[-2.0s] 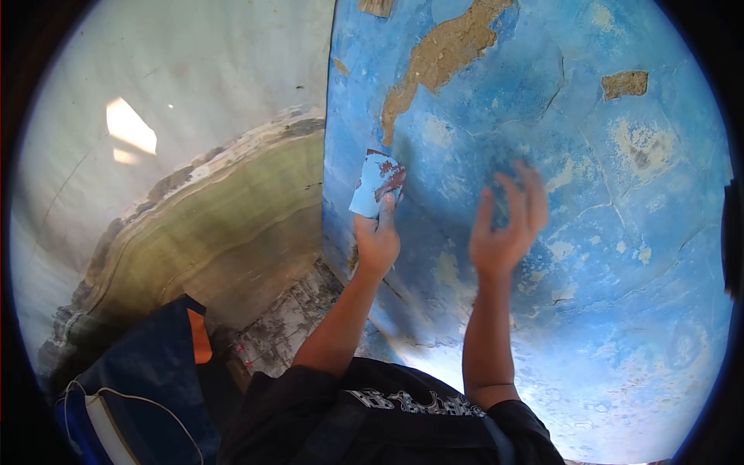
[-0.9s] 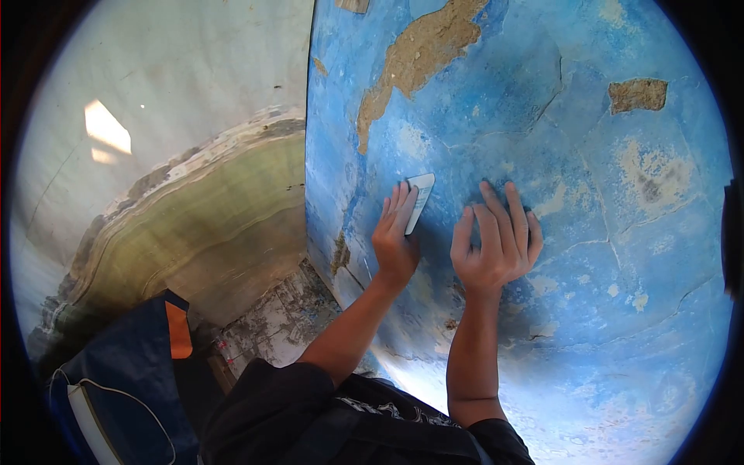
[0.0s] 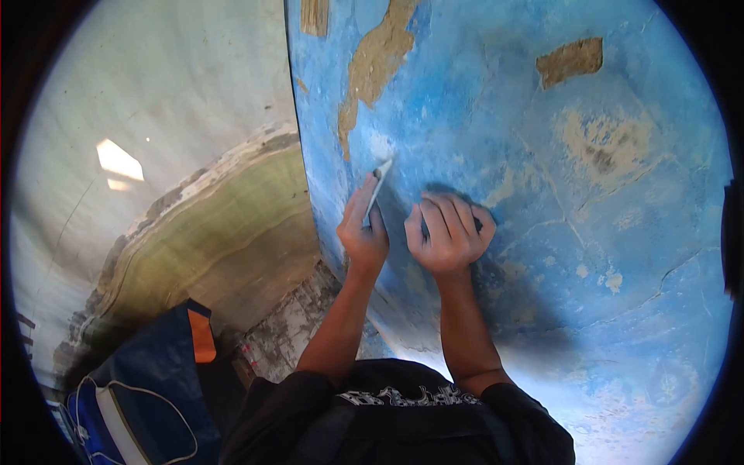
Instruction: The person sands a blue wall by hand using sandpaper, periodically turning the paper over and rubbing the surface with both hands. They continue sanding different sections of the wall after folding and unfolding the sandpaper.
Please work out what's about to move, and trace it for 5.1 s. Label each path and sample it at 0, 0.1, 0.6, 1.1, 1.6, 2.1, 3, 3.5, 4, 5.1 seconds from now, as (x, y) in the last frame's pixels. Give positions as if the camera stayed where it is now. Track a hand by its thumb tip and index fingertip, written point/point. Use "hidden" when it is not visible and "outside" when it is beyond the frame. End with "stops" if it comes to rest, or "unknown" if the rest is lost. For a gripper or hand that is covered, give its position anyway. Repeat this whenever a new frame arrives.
folded sandpaper sheet: (379, 184) (382, 182) (377, 175) (372, 167) (382, 187) (373, 164) (399, 197) (394, 188) (376, 149) (389, 181)
left hand: (370, 201)/(369, 176) (372, 198)/(373, 173) (376, 199)/(370, 171) (375, 181)/(364, 156) (389, 200)/(368, 170) (388, 183)/(363, 158) (408, 212)/(389, 185) (395, 199)/(382, 174) (381, 171)/(365, 146) (393, 198)/(376, 165)
right hand: (424, 206)/(425, 212) (424, 200)/(426, 204) (405, 193)/(408, 198) (405, 193)/(408, 201) (399, 195)/(403, 208) (395, 197)/(400, 211) (410, 213)/(413, 194) (424, 206)/(423, 198) (424, 202)/(423, 201) (409, 201)/(410, 189)

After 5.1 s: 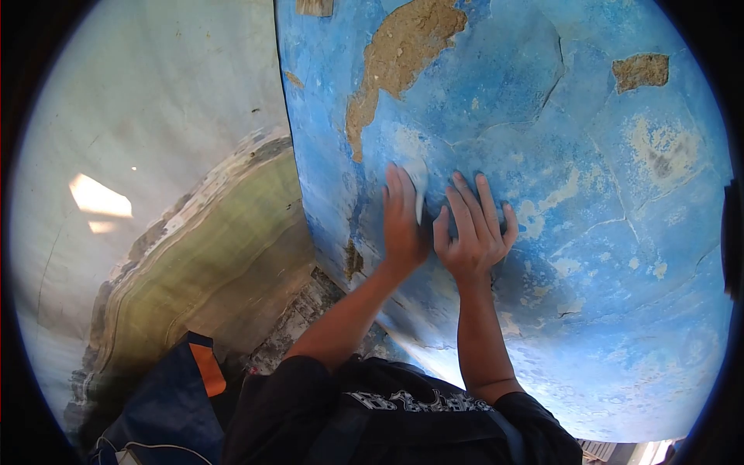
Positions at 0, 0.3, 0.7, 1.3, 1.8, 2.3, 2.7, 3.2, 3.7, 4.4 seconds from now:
folded sandpaper sheet: (416, 184) (419, 202) (416, 190) (390, 138) (403, 172) (413, 185) (419, 193) (414, 177) (417, 167) (409, 166)
left hand: (421, 201)/(400, 167) (426, 216)/(401, 183) (420, 201)/(397, 171) (400, 160)/(380, 130) (407, 189)/(389, 160) (414, 203)/(400, 170) (415, 214)/(406, 178) (409, 195)/(406, 162) (427, 181)/(411, 147) (426, 184)/(400, 150)
right hand: (451, 206)/(449, 192) (447, 205)/(442, 193) (446, 205)/(441, 204) (448, 207)/(441, 205) (447, 211)/(442, 208) (440, 209)/(439, 204) (460, 205)/(455, 184) (467, 213)/(460, 190) (467, 217)/(464, 198) (462, 221)/(456, 198)

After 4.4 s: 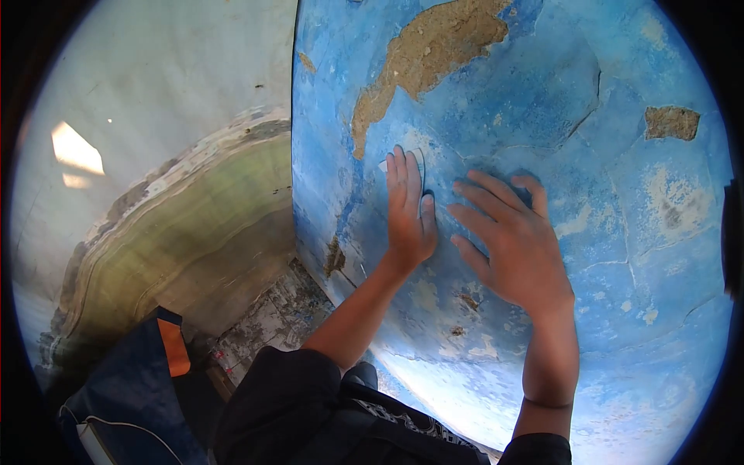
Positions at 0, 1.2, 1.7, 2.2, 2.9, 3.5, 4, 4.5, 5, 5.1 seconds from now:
folded sandpaper sheet: (414, 170) (419, 184) (417, 144) (419, 156) (416, 153) (429, 183) (412, 159) (417, 164) (427, 173) (428, 178)
left hand: (428, 192)/(408, 152) (431, 205)/(415, 162) (434, 169)/(412, 124) (439, 180)/(413, 136) (438, 177)/(413, 133) (436, 203)/(426, 164) (417, 171)/(404, 134) (421, 172)/(413, 132) (439, 193)/(426, 154) (433, 193)/(427, 154)
right hand: (463, 237)/(462, 212) (476, 233)/(474, 202) (475, 239)/(472, 208) (477, 243)/(475, 211) (486, 248)/(488, 218) (494, 262)/(493, 224) (490, 260)/(489, 224) (512, 221)/(500, 201) (488, 218)/(480, 201) (485, 221)/(478, 203)

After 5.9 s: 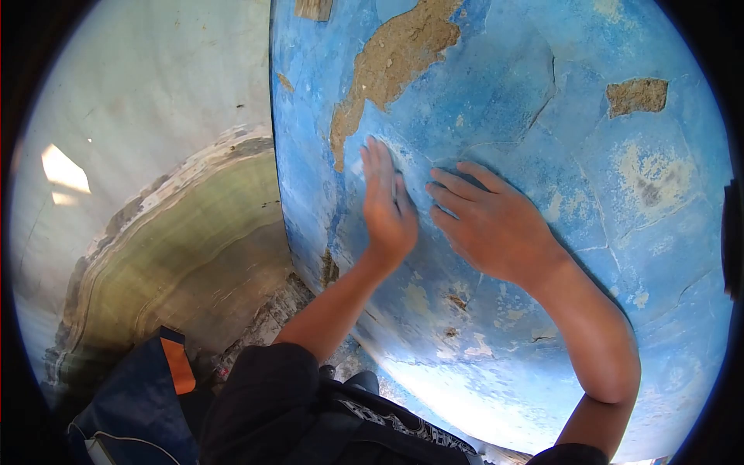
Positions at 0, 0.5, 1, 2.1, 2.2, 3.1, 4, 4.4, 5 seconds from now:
folded sandpaper sheet: (389, 167) (387, 176) (398, 193) (402, 192) (409, 208) (409, 207) (406, 210) (388, 194) (388, 182)
left hand: (397, 177)/(381, 140) (391, 182)/(383, 145) (401, 193)/(397, 159) (404, 190)/(396, 158) (409, 206)/(404, 174) (395, 210)/(400, 173) (402, 211)/(406, 182) (393, 194)/(388, 165) (393, 194)/(379, 164)
right hand: (454, 226)/(448, 212) (452, 227)/(447, 214) (456, 234)/(450, 222) (453, 235)/(447, 223) (452, 228)/(447, 215) (443, 214)/(435, 199) (454, 212)/(448, 201) (455, 212)/(450, 202) (448, 225)/(443, 209)

